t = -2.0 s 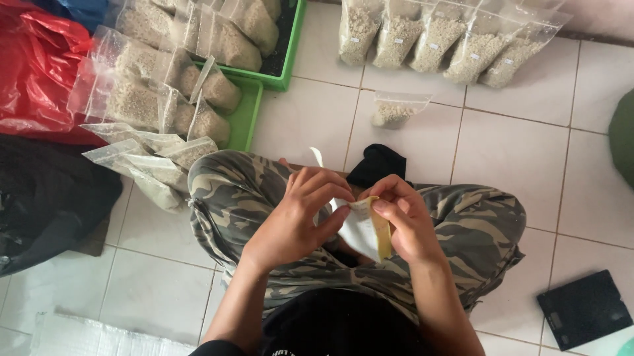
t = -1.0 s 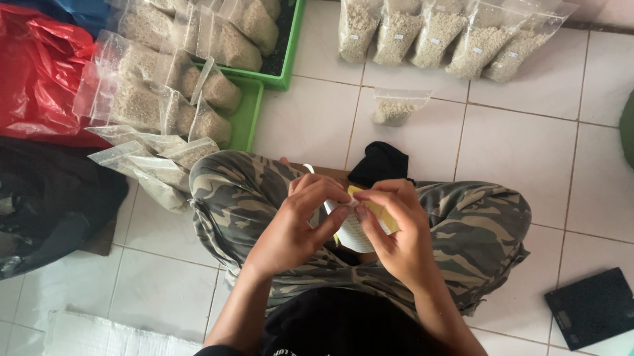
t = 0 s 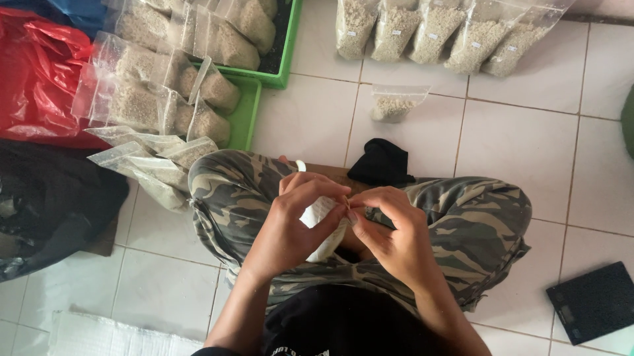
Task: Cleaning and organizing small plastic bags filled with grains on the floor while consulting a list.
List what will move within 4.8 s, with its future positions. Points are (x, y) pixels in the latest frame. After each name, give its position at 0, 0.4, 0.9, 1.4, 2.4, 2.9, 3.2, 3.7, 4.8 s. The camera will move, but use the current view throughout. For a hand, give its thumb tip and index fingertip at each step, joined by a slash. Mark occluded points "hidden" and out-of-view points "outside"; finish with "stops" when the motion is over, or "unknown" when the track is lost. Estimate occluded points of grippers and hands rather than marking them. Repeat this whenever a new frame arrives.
white label sheet with yellow edge: (327, 225) (327, 221) (327, 223) (328, 219) (326, 231) (321, 225) (322, 227) (325, 235) (226, 274)
left hand: (346, 210)/(348, 199) (343, 211)/(347, 201) (343, 212)/(348, 199) (344, 214)/(343, 205) (344, 218)/(348, 202) (346, 220)/(352, 207) (346, 222)/(351, 208) (344, 225)/(352, 206) (222, 229)/(230, 205)
right hand: (349, 214)/(350, 206) (353, 213)/(349, 210) (354, 216)/(346, 208) (351, 220)/(350, 207) (352, 225)/(348, 213) (352, 222)/(351, 217) (351, 225)/(351, 220) (352, 229)/(350, 223) (375, 214)/(372, 207)

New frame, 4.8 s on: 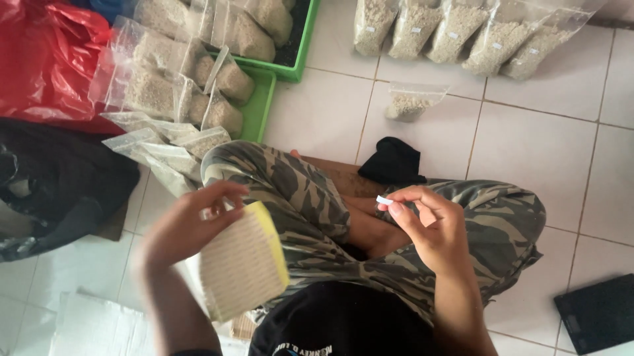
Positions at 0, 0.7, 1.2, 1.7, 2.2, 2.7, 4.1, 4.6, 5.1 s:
white label sheet with yellow edge: (238, 262) (246, 229) stops
small white sticker label: (384, 201) (387, 180) (383, 181) (381, 184) (384, 198) (396, 194) (429, 174) (434, 160) (420, 118)
left hand: (235, 217)/(243, 194) (366, 204)/(365, 193) (380, 202)/(385, 187) (390, 200)/(382, 187) (382, 202)/(383, 200) (395, 198)/(389, 197) (394, 132)/(378, 109) (412, 128)/(397, 108) (417, 128)/(399, 112)
right hand: (391, 209)/(387, 203) (389, 185)/(389, 185) (385, 188)/(384, 185) (388, 201)/(380, 188) (395, 207)/(390, 197) (399, 198)/(398, 194) (433, 177)/(434, 176) (436, 164)/(438, 163) (423, 120)/(425, 119)

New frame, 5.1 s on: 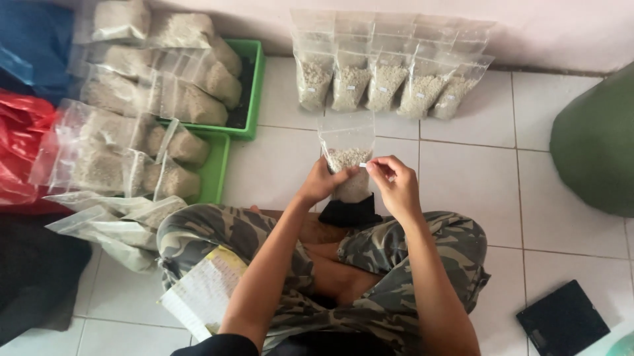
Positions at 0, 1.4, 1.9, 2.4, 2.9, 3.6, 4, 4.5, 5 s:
small white sticker label: (365, 165) (359, 191) (360, 193) (361, 195) (365, 198) (364, 214) (363, 223) (336, 162) (318, 123)
small zip bag of grains: (348, 163) (356, 197) (357, 197) (362, 199) (365, 198) (379, 219) (362, 216) (316, 144) (304, 94)
left hand: (364, 174)/(348, 160) (358, 181)/(351, 182) (354, 180)/(352, 181) (362, 185)/(354, 181) (363, 186)/(355, 185) (367, 206)/(366, 202) (360, 242)/(351, 200) (298, 211)/(283, 186) (254, 220)/(251, 206)
right hand: (367, 167)/(369, 166) (359, 179)/(361, 176) (360, 182)/(363, 180) (361, 183)/(364, 180) (366, 183)/(377, 183) (393, 185)/(391, 183) (382, 197)/(382, 193) (346, 132)/(345, 130) (330, 95)/(327, 94)

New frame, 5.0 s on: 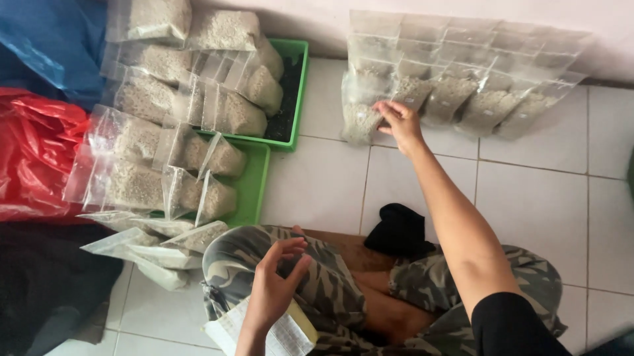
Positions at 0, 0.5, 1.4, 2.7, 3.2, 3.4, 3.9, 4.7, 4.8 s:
small white sticker label: (383, 153) (360, 112) (366, 123) stops
left hand: (309, 263)/(304, 244) (313, 246)/(309, 228) (392, 248)/(384, 241) (359, 244)/(357, 232) (360, 243)/(358, 232) (361, 242)/(358, 230) (359, 232)/(355, 218) (347, 226)/(345, 218) (347, 225)/(345, 218)
right hand: (381, 107)/(376, 105) (377, 107)/(383, 100) (385, 190)/(394, 174) (379, 137)/(388, 114) (374, 72)/(378, 74) (369, 73)/(377, 81) (378, 93)/(369, 83) (375, 55)/(374, 58) (377, 53)/(376, 60)

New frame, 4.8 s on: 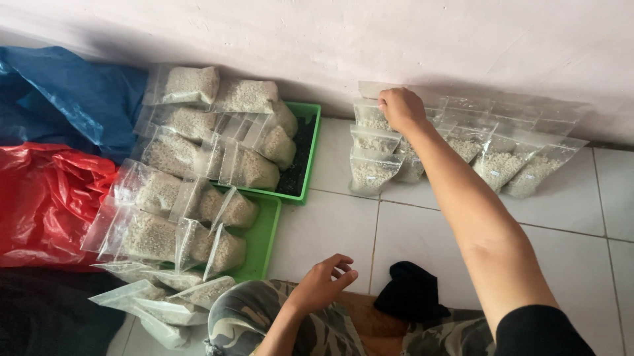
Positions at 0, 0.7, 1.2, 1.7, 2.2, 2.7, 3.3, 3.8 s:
left hand: (353, 274)/(351, 265) (354, 272)/(352, 262) (356, 272)/(353, 261) (357, 272)/(353, 261) (349, 268)/(349, 262) (396, 310)/(395, 284) (370, 334)/(361, 305) (231, 227)/(210, 212)
right hand: (385, 105)/(384, 111) (380, 110)/(381, 105) (376, 154)/(381, 157) (376, 147)/(379, 133) (424, 189)/(422, 184) (418, 301)/(417, 278) (440, 293)/(435, 284) (366, 301)/(362, 293)

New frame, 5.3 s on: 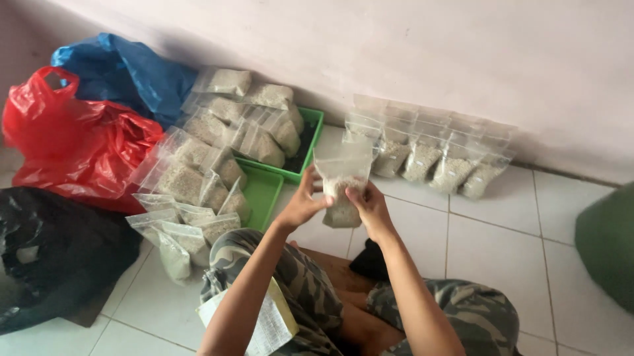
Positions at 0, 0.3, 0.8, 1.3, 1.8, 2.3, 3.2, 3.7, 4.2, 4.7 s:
small zip bag of grains: (343, 185) (298, 162) (272, 168) (275, 175) (272, 165) (266, 159) (262, 153) (272, 160) stops
left hand: (338, 198)/(321, 161) (311, 192)/(297, 168) (284, 187)/(270, 172) (286, 191)/(273, 179) (285, 182)/(270, 169) (280, 178)/(260, 168) (263, 164)/(255, 162) (267, 171)/(263, 166) stops
right hand: (342, 188)/(347, 184) (296, 161)/(310, 147) (279, 146)/(299, 116) (266, 158)/(255, 130) (282, 152)/(290, 118) (257, 174)/(274, 155) (273, 140)/(290, 110) (275, 140)/(263, 101) (268, 142)/(257, 91) (266, 140)/(268, 99)

